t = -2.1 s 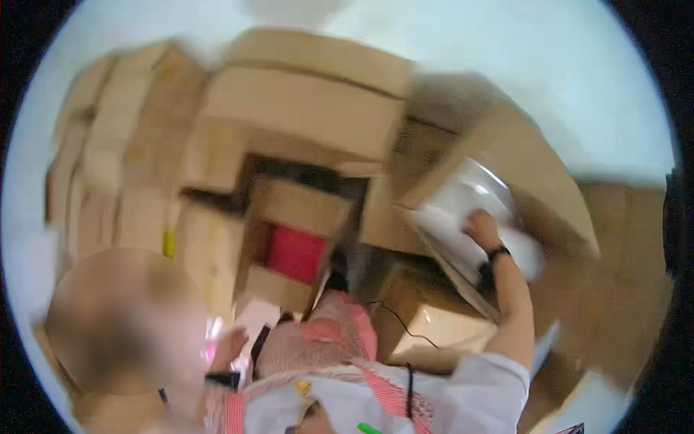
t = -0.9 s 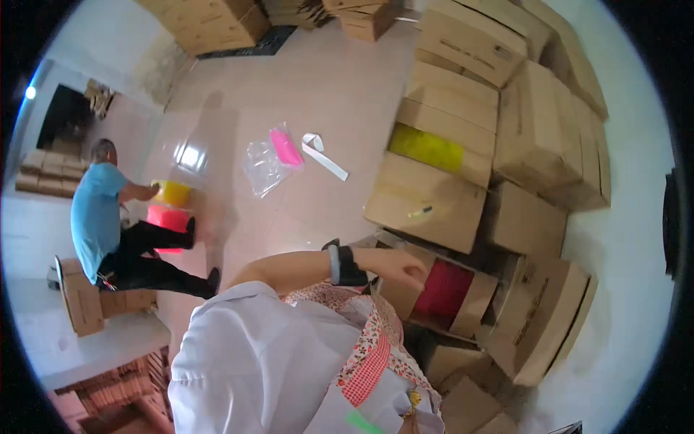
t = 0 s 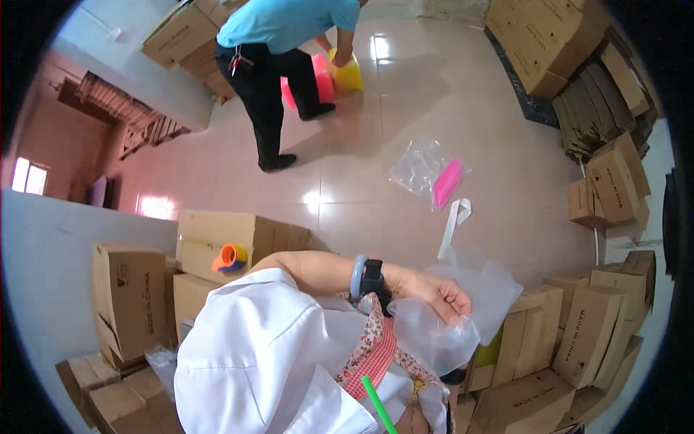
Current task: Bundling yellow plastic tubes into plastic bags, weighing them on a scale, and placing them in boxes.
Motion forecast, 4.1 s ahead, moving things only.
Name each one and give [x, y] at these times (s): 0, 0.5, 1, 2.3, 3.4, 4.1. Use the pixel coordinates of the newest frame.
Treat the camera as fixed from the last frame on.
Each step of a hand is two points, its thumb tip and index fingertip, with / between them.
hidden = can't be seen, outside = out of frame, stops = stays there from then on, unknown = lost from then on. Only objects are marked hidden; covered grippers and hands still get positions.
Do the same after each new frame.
clear plastic bag: [461, 309] [483, 296] [471, 283] [476, 258] [518, 270] [430, 212]
left hand: [458, 324]/[460, 327] [471, 276]/[470, 279] [454, 280]/[451, 286] [456, 262]/[451, 265] [543, 202]/[546, 225] [359, 147]/[373, 154]
right hand: [474, 322]/[471, 309] [518, 322]/[515, 303] [538, 299]/[530, 279] [442, 293]/[448, 292] [498, 271]/[498, 265] [500, 281]/[494, 280]

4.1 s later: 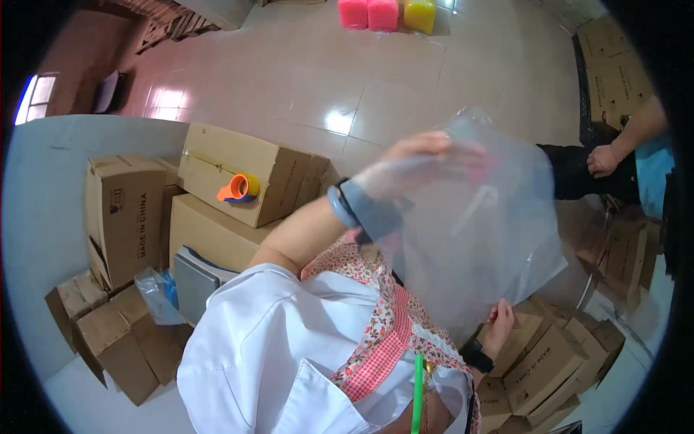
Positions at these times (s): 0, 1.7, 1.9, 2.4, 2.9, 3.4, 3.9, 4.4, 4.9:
clear plastic bag: [477, 222] [525, 321] [489, 311] [519, 301] [530, 337] [541, 303] [536, 318] [555, 315] [556, 318]
left hand: [450, 145]/[462, 161] [522, 287]/[534, 294] [528, 300]/[528, 296] [563, 266]/[560, 266] [583, 266]/[577, 272] [573, 235]/[579, 232] [580, 247]/[572, 247] [576, 262]/[578, 262] [572, 260]/[571, 258]
right hand: [503, 302]/[498, 297] [510, 325]/[512, 326] [474, 352]/[476, 354] [473, 347]/[475, 347] [484, 409]/[487, 404] [511, 369]/[515, 370] [516, 397]/[519, 383] [560, 361]/[562, 357] [562, 318]/[576, 319]

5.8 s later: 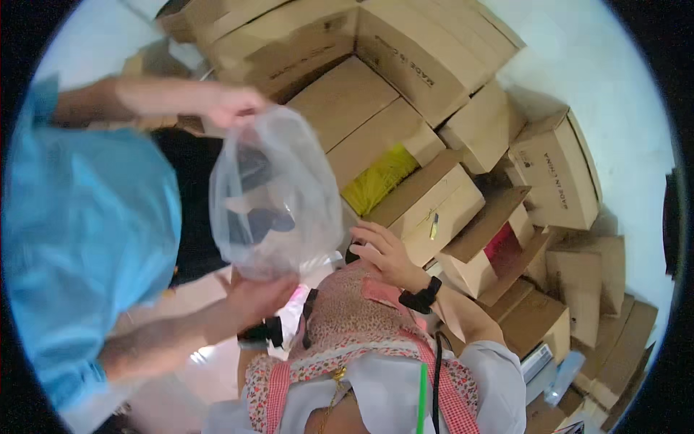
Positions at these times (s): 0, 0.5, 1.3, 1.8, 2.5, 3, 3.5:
bundle of yellow plastic tubes: hidden hidden hidden hidden [358, 206] [369, 187] [377, 174]
left hand: [268, 261]/[278, 258] [372, 203]/[372, 204] [331, 145]/[328, 142] [323, 199]/[325, 202] [346, 206]/[344, 203] [365, 171]/[365, 173] [378, 173]/[378, 174]
right hand: [364, 253]/[356, 241] [405, 230]/[406, 224] [367, 196]/[378, 178] [376, 186]/[393, 182] [359, 191]/[368, 182] [365, 178]/[365, 178] [378, 179]/[376, 178]

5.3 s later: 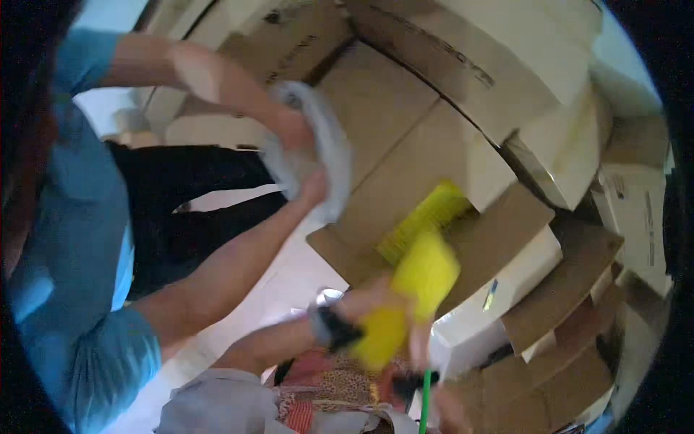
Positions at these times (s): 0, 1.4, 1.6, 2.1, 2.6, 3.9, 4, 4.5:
bundle of yellow plastic tubes: [407, 298] [323, 257] [327, 257] [323, 224] [321, 144] [320, 168] [327, 162] [332, 136]
left hand: [396, 298]/[414, 280] [309, 251]/[324, 246] [315, 248]/[331, 246] [307, 204]/[321, 206] [310, 126]/[321, 126] [307, 165]/[307, 162] [328, 173]/[324, 166] [394, 247]/[394, 239]
right hand: [414, 283]/[423, 264] [314, 259]/[325, 233] [317, 255]/[321, 234] [315, 211]/[309, 213] [316, 143]/[334, 131] [426, 265]/[435, 258] [444, 284]/[455, 277] [442, 203]/[449, 197]

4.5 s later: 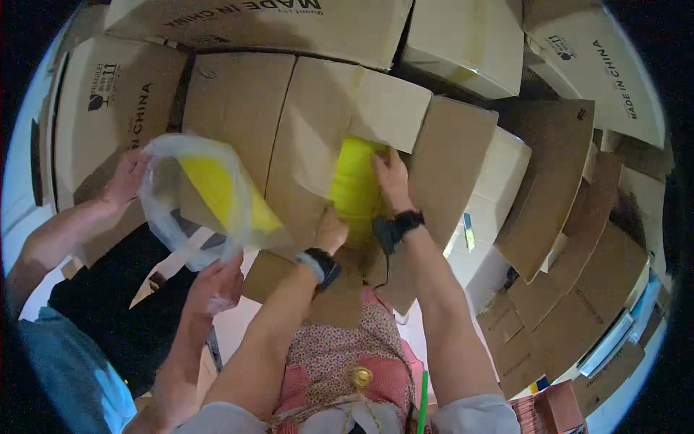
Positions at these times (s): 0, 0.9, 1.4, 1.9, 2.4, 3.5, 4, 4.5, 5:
clear plastic bag: [206, 201] [206, 201] [206, 201] [206, 201] [206, 201] [206, 201] [206, 201] [206, 201] [190, 187]
bundle of yellow plastic tubes: hidden [363, 133] [359, 166] [357, 184] [368, 211] [227, 163] [225, 173] [209, 169] [193, 186]
cardboard box of yellow tubes: [342, 174] [317, 157] stops
left hand: [358, 230]/[355, 221] [351, 142]/[356, 150] [343, 170]/[347, 166] [353, 186]/[352, 173] [362, 227]/[356, 195] [196, 144]/[214, 137] [221, 185]/[213, 176] [229, 161]/[219, 137] [218, 200]/[225, 189]
right hand: [383, 162]/[389, 152] [362, 121]/[371, 87] [367, 160]/[381, 130] [360, 186]/[362, 173] [375, 235]/[376, 197] [214, 137]/[229, 122] [234, 162]/[247, 138] [231, 174]/[231, 155] [283, 180]/[290, 160]

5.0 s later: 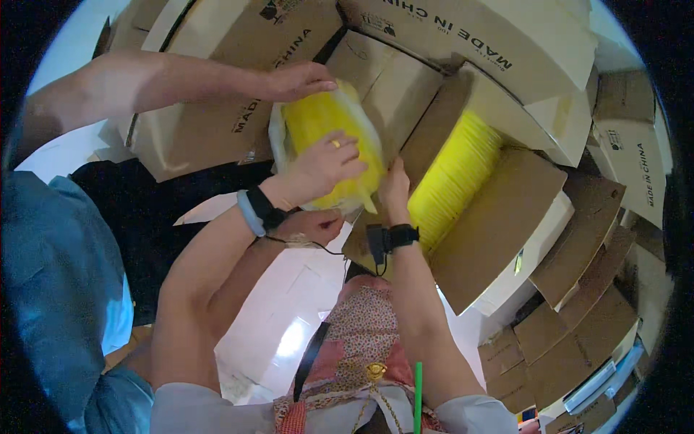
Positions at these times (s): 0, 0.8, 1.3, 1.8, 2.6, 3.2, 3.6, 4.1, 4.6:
clear plastic bag: [327, 146] [328, 147] [334, 160] [343, 152] [319, 150] [343, 146] [345, 153] [338, 140] [327, 128]
bundle of yellow plastic tubes: [329, 146] [329, 143] [338, 156] [345, 149] [318, 146] [344, 144] [339, 147] [334, 141] [326, 124]
left hand: [353, 170]/[367, 163] [349, 180]/[358, 171] [328, 176]/[315, 173] [309, 156]/[292, 146] [264, 147]/[263, 137] [298, 146]/[299, 134] [272, 141]/[271, 128] [292, 180]/[299, 186] [278, 182]/[278, 182]
right hand: [389, 173]/[398, 157] [378, 187]/[382, 190] [365, 227]/[370, 219] [366, 222]/[372, 210] [379, 117]/[381, 111] [370, 121]/[390, 93] [422, 118]/[426, 112] [391, 82]/[401, 75] [385, 53]/[396, 52]

